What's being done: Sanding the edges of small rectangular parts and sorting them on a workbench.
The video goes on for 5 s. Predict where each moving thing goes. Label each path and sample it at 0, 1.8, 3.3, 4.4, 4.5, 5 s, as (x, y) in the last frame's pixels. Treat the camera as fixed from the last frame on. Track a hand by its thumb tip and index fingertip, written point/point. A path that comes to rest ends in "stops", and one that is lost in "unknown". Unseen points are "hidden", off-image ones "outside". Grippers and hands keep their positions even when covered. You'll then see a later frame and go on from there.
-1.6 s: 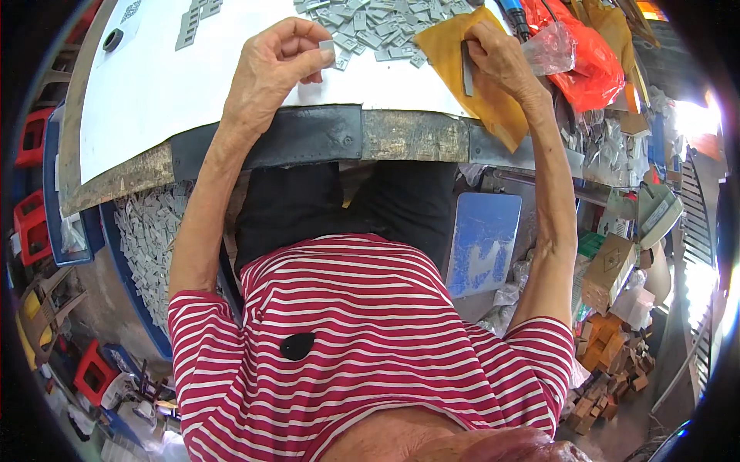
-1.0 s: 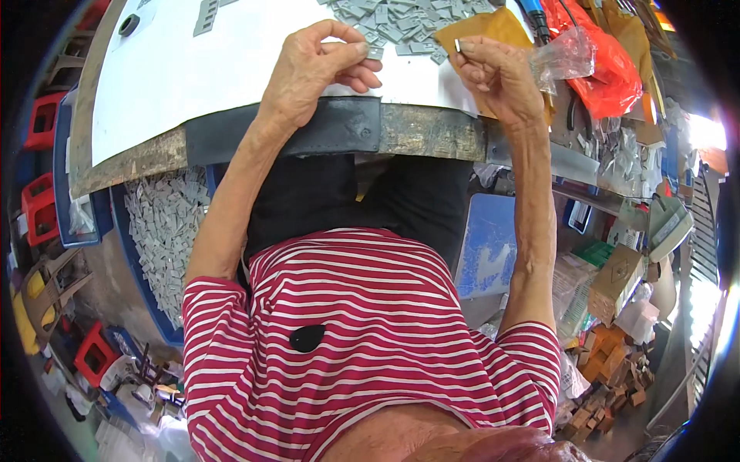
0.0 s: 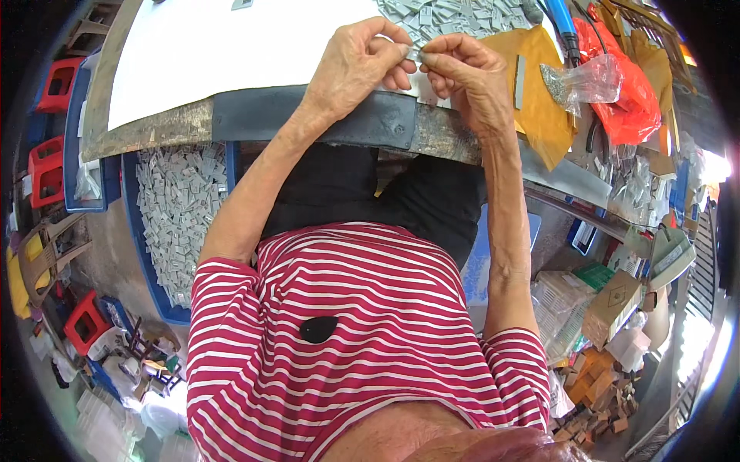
small gray rectangular plate: (413, 52) (392, 45) (240, 33) hidden hidden outside
tiny metal insert: (421, 54) (399, 44) (252, 29) hidden hidden hidden
left hand: (403, 47)/(407, 47) (385, 50)/(387, 34) (242, 33)/(240, 25) (277, 7)/outside outside (387, 9)/outside
right hand: (430, 57)/(427, 48) (416, 43)/(408, 43) (416, 52)/(407, 51) (435, 50)/(425, 41) (442, 50)/(433, 41) (503, 74)/(494, 69)

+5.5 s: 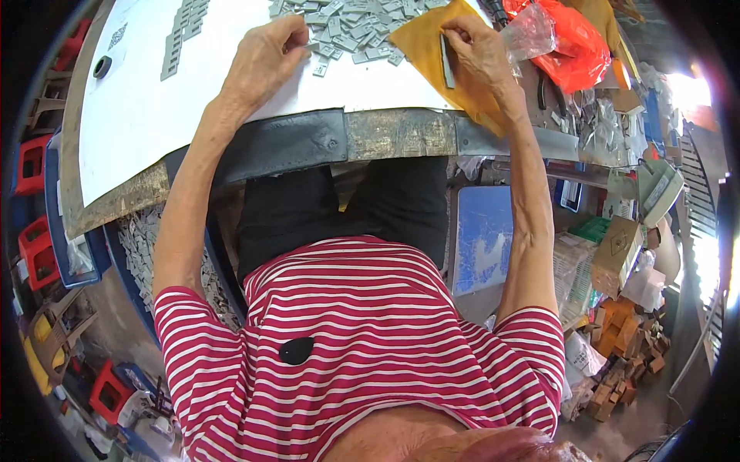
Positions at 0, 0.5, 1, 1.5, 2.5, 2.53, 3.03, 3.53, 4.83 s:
small gray rectangular plate: (310, 47) (315, 48) (328, 58) (325, 63) (321, 59) (321, 59) (333, 60) (334, 66) (320, 70)
tiny metal insert: hidden hidden hidden (450, 30) (348, 65) (348, 65) (348, 61) (348, 65) (330, 67)
left hand: (305, 50)/(301, 42) (313, 55)/(313, 44) (328, 65)/(334, 54) (332, 68)/(333, 57) (323, 56)/(328, 57) (323, 56)/(328, 57) (331, 58)/(336, 51) (333, 64)/(336, 58) (318, 72)/(318, 58)
right hand: (448, 32)/(449, 25) (447, 33)/(445, 29) (447, 34)/(445, 27) (452, 27)/(450, 29) (356, 65)/(353, 60) (356, 65)/(353, 60) (356, 61)/(353, 56) (355, 66)/(353, 60) (343, 59)/(339, 62)

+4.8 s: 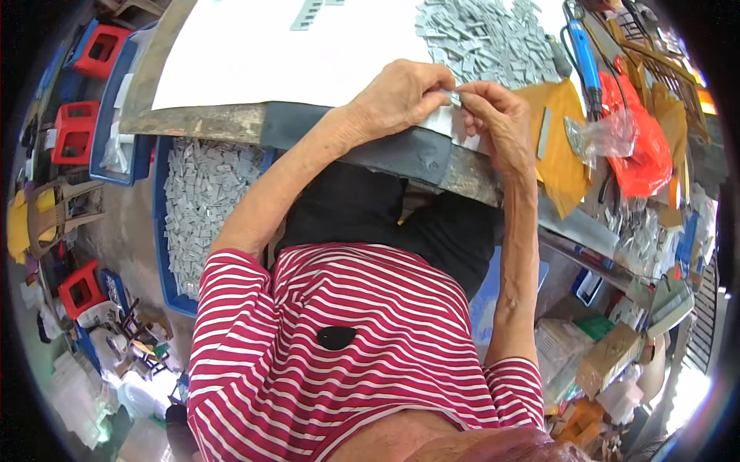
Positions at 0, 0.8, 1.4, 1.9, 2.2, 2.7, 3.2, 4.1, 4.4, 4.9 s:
small gray rectangular plate: (451, 97) (338, 15) (340, 7) stops
small gray rectangular plate: hidden hidden hidden hidden hidden (446, 40) (453, 71) (453, 88) stops
tiny metal insert: (454, 96) (342, 15) hidden hidden hidden hidden hidden hidden hidden hidden
tiny metal insert: hidden hidden hidden hidden hidden hidden hidden (544, 111) (506, 106) (470, 90)
left hand: (444, 96)/(447, 83) (330, 19)/(329, 11) (329, 7)/(331, 2) (424, 25)/(423, 22) (431, 30)/(429, 29) (439, 44)/(445, 38) (444, 70)/(455, 66) (452, 84)/(453, 80) (448, 82)/(461, 79) (450, 79)/(455, 76)
right hand: (468, 95)/(461, 94) (471, 96)/(460, 94) (468, 98)/(459, 95) (468, 100)/(459, 97) (487, 105)/(479, 98) (556, 107)/(557, 100) (551, 109)/(552, 102) (553, 112)/(546, 113) (518, 107)/(508, 109) (478, 96)/(474, 90)

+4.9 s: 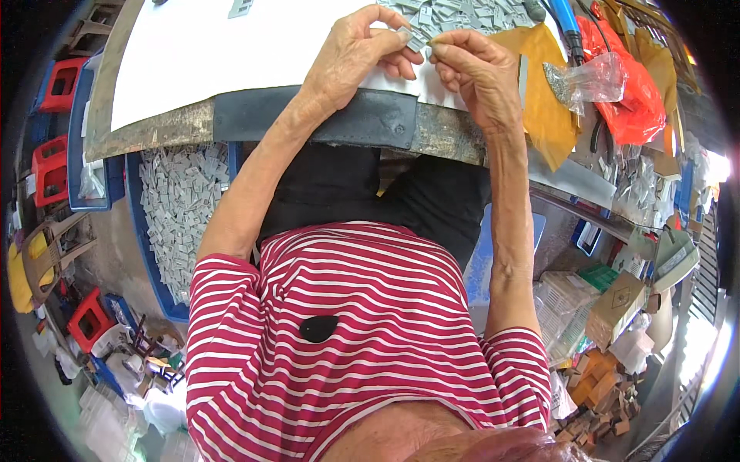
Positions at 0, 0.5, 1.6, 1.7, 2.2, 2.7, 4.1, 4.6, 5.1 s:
small gray rectangular plate: (413, 40) (412, 47) (418, 52) (415, 48) (323, 12) (308, 8) hidden outside outside
tiny metal insert: (431, 44) (419, 49) (424, 50) (421, 46) (331, 11) (317, 7) hidden hidden hidden
left hand: (405, 35)/(412, 31) (411, 38)/(418, 33) (412, 56)/(418, 40) (410, 57)/(413, 39) (325, 14)/(318, 5) (305, 13)/(300, 7) outside (384, 17)/(401, 12) (384, 27)/(391, 15)
right hand: (441, 48)/(435, 43) (428, 50)/(425, 43) (433, 49)/(431, 54) (430, 44)/(428, 51) (437, 44)/(427, 44) (432, 46)/(423, 45) (426, 49)/(417, 48) (442, 56)/(435, 50) (536, 52)/(535, 47)

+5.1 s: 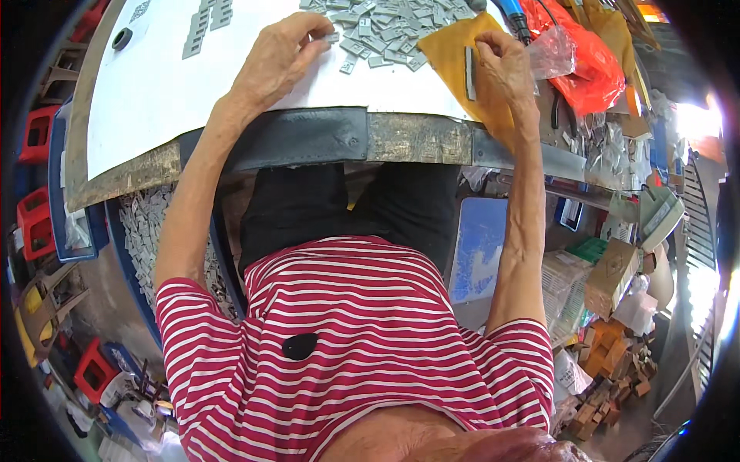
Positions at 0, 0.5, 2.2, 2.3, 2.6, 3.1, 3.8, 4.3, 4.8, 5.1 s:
small gray rectangular plate: (331, 38) (364, 49) (352, 70) (352, 69) (352, 70) (352, 70) (354, 71) (353, 56) (350, 59) (339, 60)
tiny metal insert: hidden hidden hidden hidden hidden hidden (476, 45) (434, 56) (364, 63) (362, 70)
left hand: (325, 46)/(331, 32) (360, 55)/(372, 36) (356, 73)/(360, 61) (357, 74)/(360, 61) (355, 71)/(360, 60) (355, 70)/(359, 60) (356, 73)/(361, 61) (352, 60)/(353, 42) (345, 65)/(350, 44) (345, 59)/(350, 39)
right hand: (481, 41)/(480, 37) (475, 47)/(474, 41) (476, 52)/(474, 47) (476, 52)/(474, 47) (474, 52)/(475, 49) (474, 51)/(472, 45) (480, 44)/(479, 45) (443, 55)/(438, 52) (376, 61)/(369, 57) (373, 69)/(369, 62)

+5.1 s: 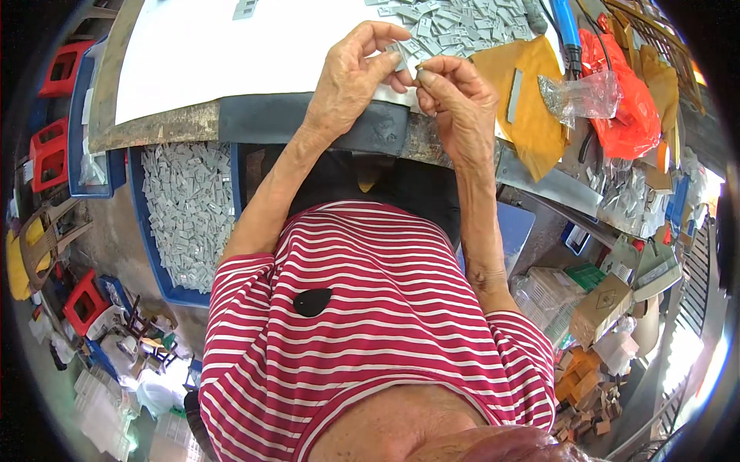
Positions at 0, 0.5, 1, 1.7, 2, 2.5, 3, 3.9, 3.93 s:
small gray rectangular plate: (397, 57) (416, 88) (410, 106) (416, 104) (417, 105) (408, 77) (366, 59) (278, 4) (279, 4)
tiny metal insert: (417, 73) (430, 88) (415, 99) (422, 98) (421, 100) (413, 76) (362, 40) (286, 2) (287, 2)
left hand: (403, 58)/(411, 38) (409, 85)/(423, 73) (403, 93)/(408, 90) (416, 90)/(421, 87) (418, 89)/(424, 83) (403, 80)/(414, 60) (365, 66)/(370, 47) (278, 6)/outside (278, 5)/outside
right hand: (427, 75)/(425, 66) (438, 93)/(435, 82) (419, 104)/(423, 94) (425, 104)/(432, 92) (425, 102)/(431, 95) (422, 76)/(422, 75) (383, 54)/(383, 55) (429, 84)/(419, 81) (432, 87)/(423, 83)

